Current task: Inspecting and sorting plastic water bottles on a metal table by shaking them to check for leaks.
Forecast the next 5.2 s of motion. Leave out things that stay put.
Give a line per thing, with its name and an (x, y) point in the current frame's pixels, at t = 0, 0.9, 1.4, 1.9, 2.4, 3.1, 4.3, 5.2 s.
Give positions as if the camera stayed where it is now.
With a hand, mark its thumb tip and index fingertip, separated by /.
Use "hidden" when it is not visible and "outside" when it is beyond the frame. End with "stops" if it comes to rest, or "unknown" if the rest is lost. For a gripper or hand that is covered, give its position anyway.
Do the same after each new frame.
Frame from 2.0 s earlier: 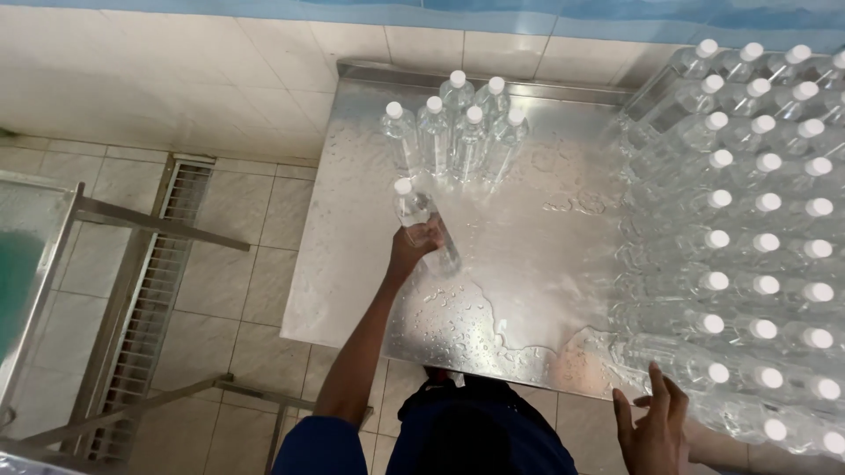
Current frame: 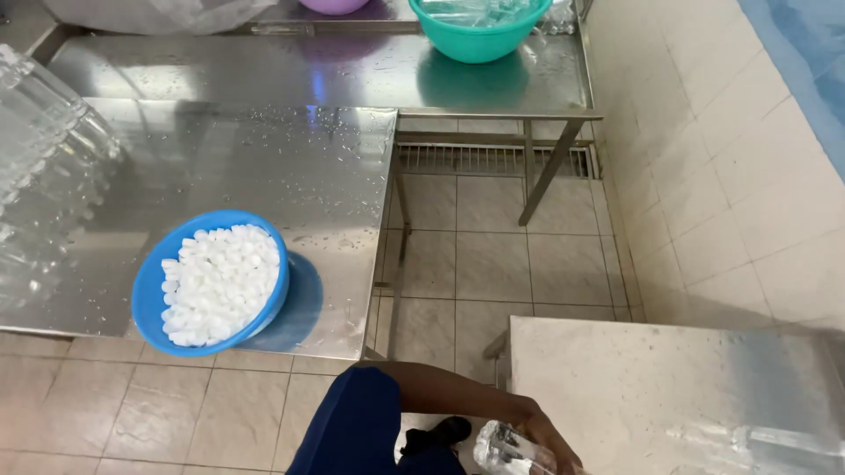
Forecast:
clear water bottle with white cap: outside outside outside outside outside outside (720, 470) outside

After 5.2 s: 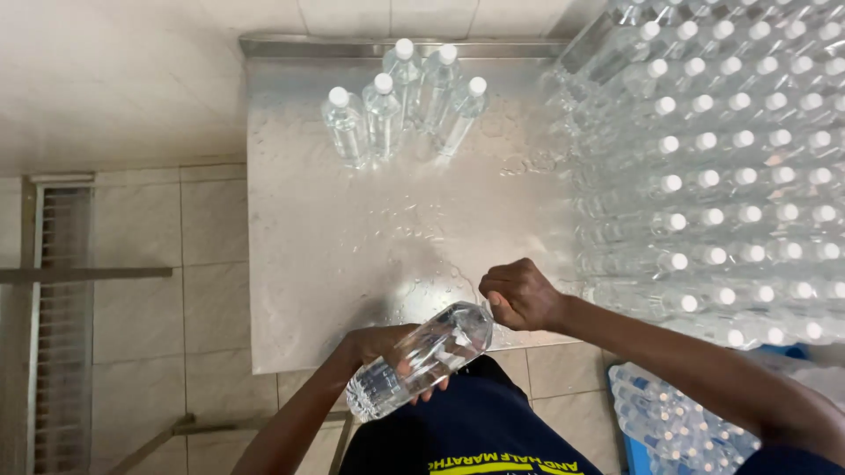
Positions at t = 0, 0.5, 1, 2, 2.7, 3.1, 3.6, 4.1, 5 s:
clear water bottle with white cap: (420, 360) (497, 245) (560, 57) (550, 43) (563, 39) stops
clear water bottle with white cap: (459, 119) (459, 119) (459, 119) (436, 181) (406, 284) (406, 296) (401, 324) (414, 366) (549, 131)
left hand: (408, 369)/(457, 351) (488, 276)/(501, 220) (465, 170)/(426, 134) (459, 200)/(436, 182) (418, 281)/(411, 277) (417, 300)/(410, 289) (410, 340)/(416, 312) (398, 370)/(441, 369) (505, 193)/(482, 148)
right hand: (491, 293)/(503, 304) (543, 217)/(538, 222) (562, 38)/(575, 27) (574, 30)/outside (488, 207)/(491, 183) (451, 229)/(442, 210) (437, 250)/(426, 239) (477, 327)/(484, 301) (556, 123)/(569, 107)

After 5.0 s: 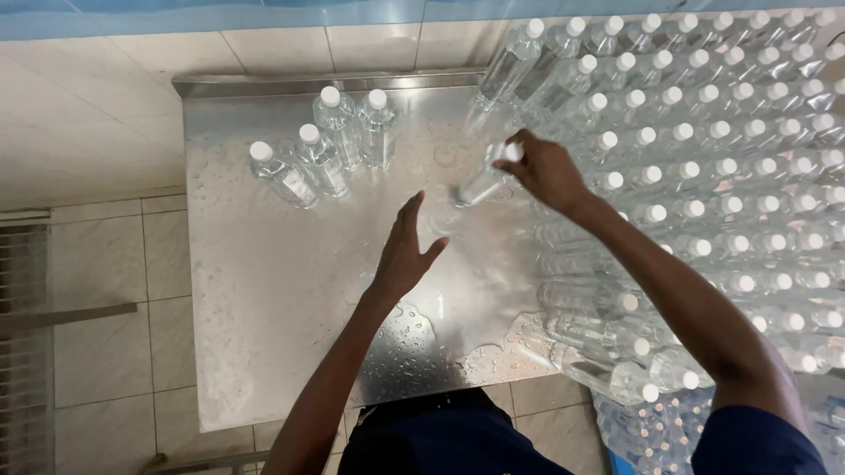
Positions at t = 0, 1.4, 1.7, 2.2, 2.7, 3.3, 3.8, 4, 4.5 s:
clear water bottle with white cap: (486, 175) (524, 95) stops
clear water bottle with white cap: (284, 175) (294, 256) (318, 318) (343, 336) (342, 400) (363, 396) (382, 430) (406, 414) (468, 242)
left hand: (445, 240)/(419, 193) (298, 259)/(297, 235) (303, 320)/(335, 289) (338, 336)/(366, 311) (331, 424)/(382, 388) (367, 426)/(391, 378) (373, 433)/(419, 450) (401, 410)/(443, 428) (478, 271)/(461, 218)
right hand: (495, 165)/(508, 147) (468, 332)/(469, 298) (426, 353)/(428, 325) (391, 316)/(386, 291) (400, 366)/(402, 341) (436, 378)/(428, 342) (457, 437)/(465, 386) (490, 364)/(498, 371) (503, 221)/(507, 215)

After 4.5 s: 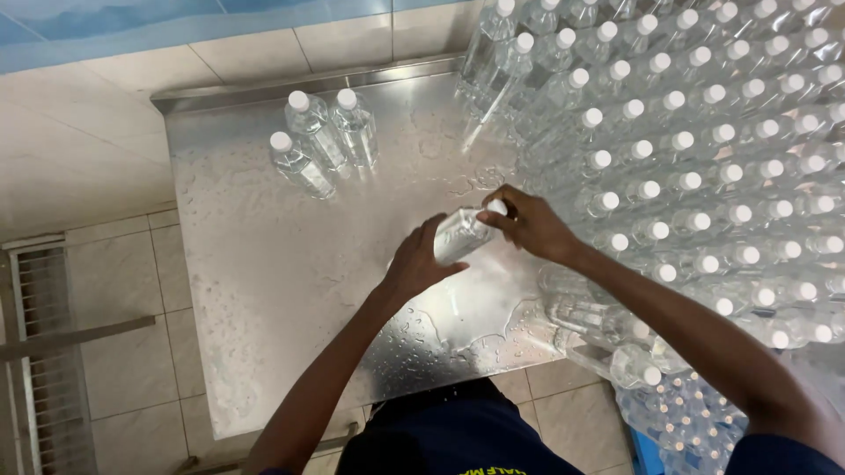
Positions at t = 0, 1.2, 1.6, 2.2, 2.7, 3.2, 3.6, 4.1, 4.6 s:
clear water bottle with white cap: (456, 237) (516, 112) stops
clear water bottle with white cap: (302, 166) (302, 166) (302, 166) (304, 175) (303, 343) (346, 342) (354, 337) (330, 372) (336, 391)
left hand: (465, 268)/(444, 215) (351, 365)/(337, 349) (329, 400)/(314, 391) (297, 359)/(286, 335) (294, 370)/(318, 317) (343, 341)/(352, 320) (353, 340)/(358, 321) (334, 387)/(349, 340) (340, 420)/(354, 358)
right hand: (483, 216)/(488, 208) (446, 103)/(438, 66) (458, 93)/(456, 63) (280, 169)/(290, 150) (279, 259)/(280, 247) (404, 299)/(404, 293) (378, 288)/(375, 280) (328, 311)/(315, 297) (362, 314)/(401, 326)

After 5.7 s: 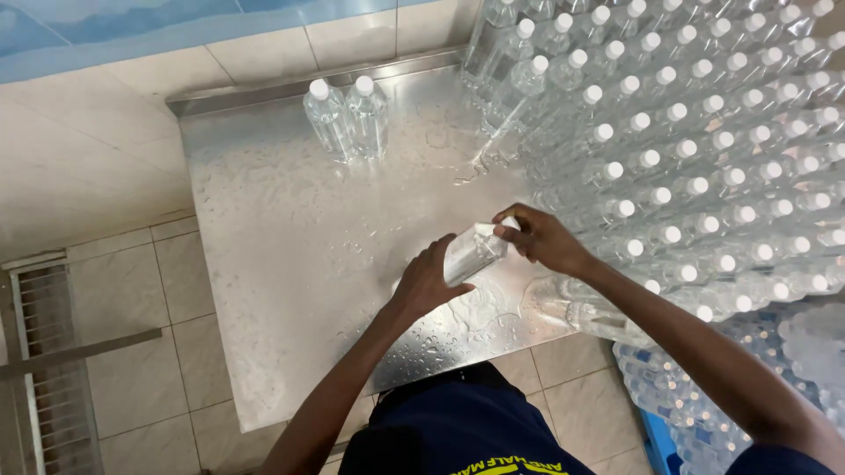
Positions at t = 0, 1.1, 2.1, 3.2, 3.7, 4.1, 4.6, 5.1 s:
clear water bottle with white cap: (462, 259) (524, 134) stops
clear water bottle with white cap: (331, 121) (320, 174) (349, 334) (364, 419) (425, 365) (469, 263) (524, 175) (540, 160)
clear water bottle with white cap: (368, 119) (368, 119) (368, 119) (368, 119) (368, 119) (368, 119) (368, 119) (362, 152)
left hand: (469, 291)/(454, 234) (336, 178)/(314, 158) (352, 329)/(366, 308) (350, 418)/(405, 410) (452, 371)/(439, 345) (476, 292)/(462, 245) (403, 170)/(342, 144) (388, 170)/(355, 146)
right hand: (498, 229)/(498, 223) (538, 119)/(549, 103) (417, 291)/(418, 277) (423, 387)/(420, 354) (479, 291)/(499, 324) (518, 233)/(516, 238) (535, 183)/(543, 168) (554, 176)/(569, 133)

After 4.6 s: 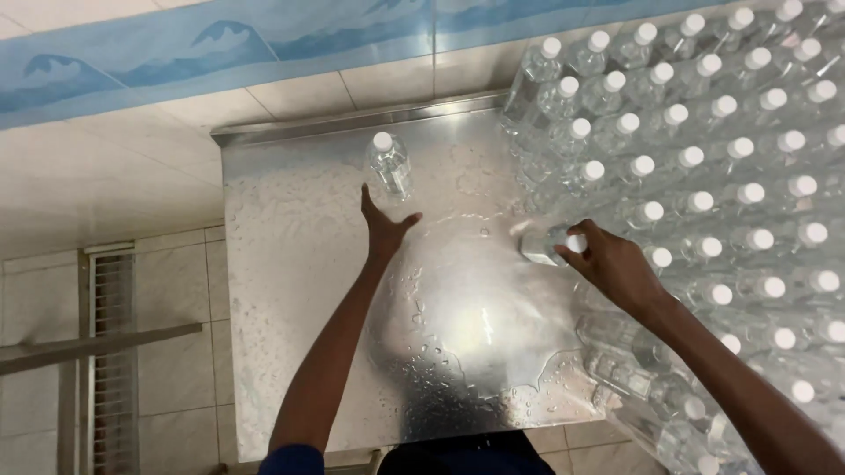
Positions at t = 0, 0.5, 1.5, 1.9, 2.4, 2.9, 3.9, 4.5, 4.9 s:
clear water bottle with white cap: (548, 243) (567, 231) (548, 252) stops
clear water bottle with white cap: (389, 166) (379, 198) (373, 398) (375, 400) (370, 430) outside (364, 394) outside (415, 447)
left hand: (424, 215)/(365, 183) (407, 216)/(378, 186) (386, 391)/(398, 371) (393, 397)/(402, 380) (390, 444)/(401, 403) outside/(398, 450) (380, 385)/(389, 371) outside outside/(414, 418)
right hand: (560, 252)/(572, 235) (583, 249)/(605, 203) (420, 396)/(433, 362) (414, 398)/(421, 374) (383, 390)/(375, 357) (412, 420)/(442, 410) (433, 361)/(439, 345) (404, 431)/(423, 410) (479, 392)/(494, 425)

